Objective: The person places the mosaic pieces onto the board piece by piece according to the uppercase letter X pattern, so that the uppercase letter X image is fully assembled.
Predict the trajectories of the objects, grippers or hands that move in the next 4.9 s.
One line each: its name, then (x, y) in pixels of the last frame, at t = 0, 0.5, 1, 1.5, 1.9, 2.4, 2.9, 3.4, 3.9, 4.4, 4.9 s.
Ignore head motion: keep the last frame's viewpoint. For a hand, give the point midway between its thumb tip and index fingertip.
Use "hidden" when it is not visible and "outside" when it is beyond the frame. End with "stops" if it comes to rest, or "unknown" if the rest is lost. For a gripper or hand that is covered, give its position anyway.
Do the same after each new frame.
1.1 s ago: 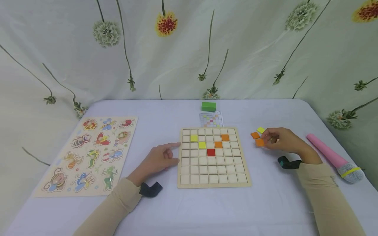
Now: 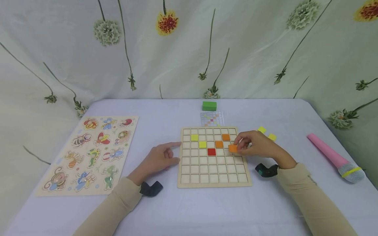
orange square tile: (233, 149) (221, 154) (210, 158) (205, 159) stops
right hand: (228, 150) (218, 154) (207, 159) (202, 160) (201, 161) (207, 157) (223, 144) (248, 131) (262, 131) (265, 135) (265, 140)

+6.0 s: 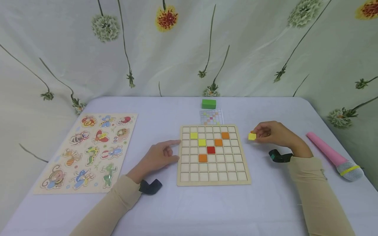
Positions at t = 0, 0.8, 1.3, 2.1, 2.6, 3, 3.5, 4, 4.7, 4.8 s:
yellow square tile: (252, 136) (238, 143) (231, 148) (222, 157) stops
right hand: (247, 138) (233, 144) (226, 149) (218, 159) (217, 159) (218, 156) (234, 138) (247, 131) (250, 132) (250, 133)

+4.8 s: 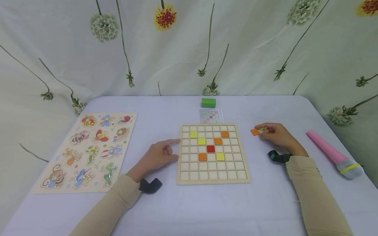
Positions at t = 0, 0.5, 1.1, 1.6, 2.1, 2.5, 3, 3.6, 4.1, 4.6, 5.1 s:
orange square tile: (255, 132) (255, 133) (252, 131) (245, 132) (234, 136) (226, 141) (213, 150) (201, 160) (196, 165) stops
right hand: (250, 132) (250, 134) (248, 133) (240, 133) (229, 137) (221, 143) (210, 151) (197, 160) (192, 166) stops

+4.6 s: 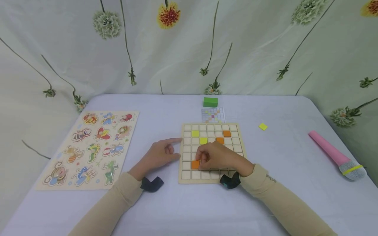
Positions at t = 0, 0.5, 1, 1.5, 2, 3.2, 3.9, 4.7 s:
yellow square tile: (263, 127) (263, 127) (263, 127) (263, 127) (263, 127) (263, 127) (263, 128) (255, 136)
right hand: (192, 165) (193, 163) (203, 155) (223, 137) (240, 126) (259, 125) (257, 129) (249, 137)

